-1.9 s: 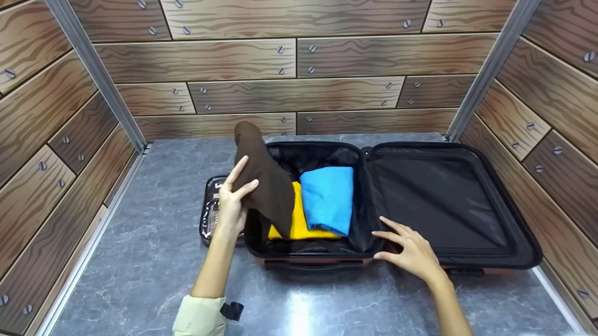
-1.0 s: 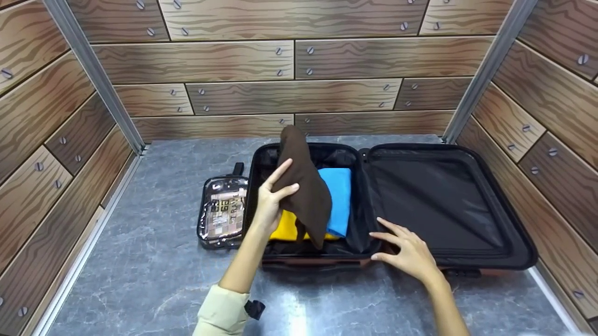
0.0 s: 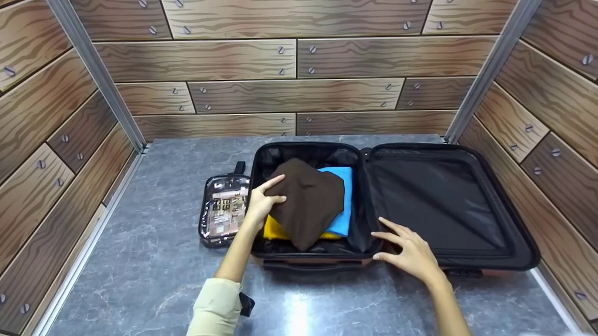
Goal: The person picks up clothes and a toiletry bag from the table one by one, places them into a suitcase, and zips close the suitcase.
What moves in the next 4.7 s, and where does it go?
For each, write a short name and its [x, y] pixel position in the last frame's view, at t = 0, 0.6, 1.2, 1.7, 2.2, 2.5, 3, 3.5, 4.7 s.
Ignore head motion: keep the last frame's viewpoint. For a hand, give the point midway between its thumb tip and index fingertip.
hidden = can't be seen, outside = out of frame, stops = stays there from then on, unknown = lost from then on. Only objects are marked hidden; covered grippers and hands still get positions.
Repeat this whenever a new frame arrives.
brown folded garment: [305, 201] [302, 205] [303, 204] [303, 205] [303, 205] [293, 204] [293, 202] [295, 203] [300, 206]
left hand: [295, 191] [287, 207] [288, 208] [287, 207] [312, 198] [339, 197] [348, 198] [354, 194] [299, 191]

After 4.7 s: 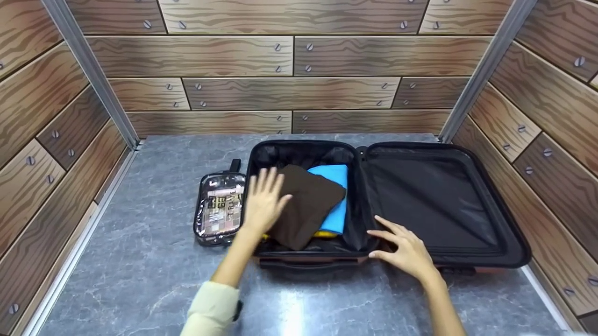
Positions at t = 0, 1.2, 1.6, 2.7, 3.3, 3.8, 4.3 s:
left hand: [295, 189] [208, 215] [211, 217] [215, 215] [215, 218] [211, 215] [206, 211]

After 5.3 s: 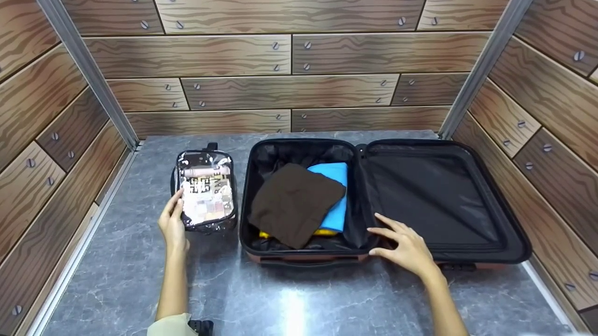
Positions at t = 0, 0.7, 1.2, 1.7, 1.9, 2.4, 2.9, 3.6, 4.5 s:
clear toiletry bag with black trim: [206, 190] [227, 180] [250, 180] [271, 184] [279, 186] [290, 188] [300, 187] [304, 192] [304, 193]
left hand: [193, 198] [210, 187] [234, 186] [256, 187] [264, 188] [278, 188] [287, 186] [294, 196] [287, 198]

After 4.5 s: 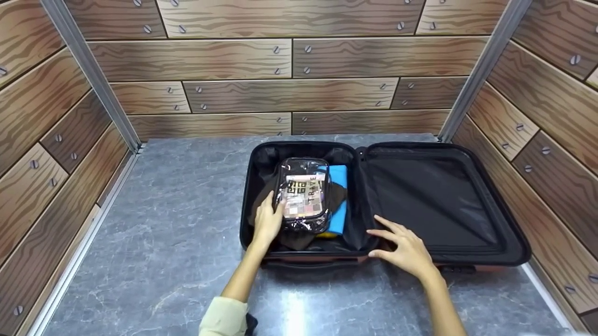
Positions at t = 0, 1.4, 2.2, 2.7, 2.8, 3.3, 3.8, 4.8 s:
rose-gold hard-shell suitcase: [377, 204] [377, 204] [376, 205] [377, 204] [377, 203] [380, 201] [378, 198] [373, 188]
left hand: [287, 200] [280, 233] [282, 236] [274, 239] stops
right hand: [375, 245] [497, 228] [507, 253] [506, 251] [507, 249] [520, 236] unknown

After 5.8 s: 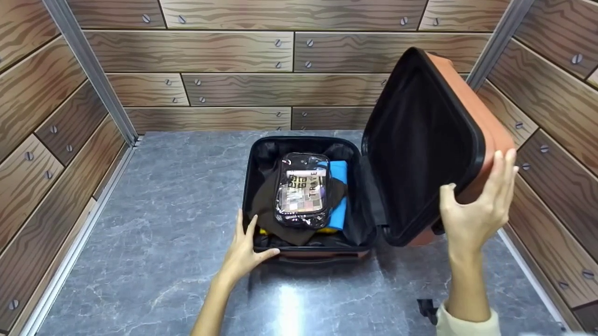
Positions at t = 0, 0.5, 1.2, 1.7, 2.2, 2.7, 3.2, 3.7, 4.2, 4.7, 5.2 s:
rose-gold hard-shell suitcase: [369, 181] [366, 181] [361, 180] [350, 180] [334, 179] [328, 180] [326, 181] [321, 181] [317, 184] stops
right hand: [480, 173] [466, 178] [439, 178] [406, 180] [368, 189] [343, 188] [324, 194] [296, 218] [279, 239] [274, 242] [276, 243]

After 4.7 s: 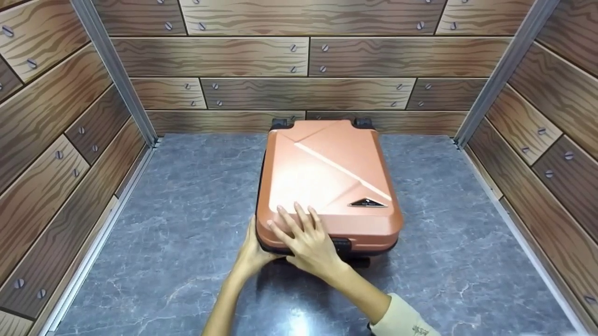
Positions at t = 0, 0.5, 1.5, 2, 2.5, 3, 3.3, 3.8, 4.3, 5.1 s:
left hand: [279, 236] [279, 236] [277, 235] [275, 234] [285, 233] [381, 239] [405, 232] [406, 232] [402, 230] [396, 222]
right hand: [287, 244] [288, 245] [378, 202] [377, 201] [407, 206] [401, 231] [397, 232] [405, 232] [405, 232] [405, 237]

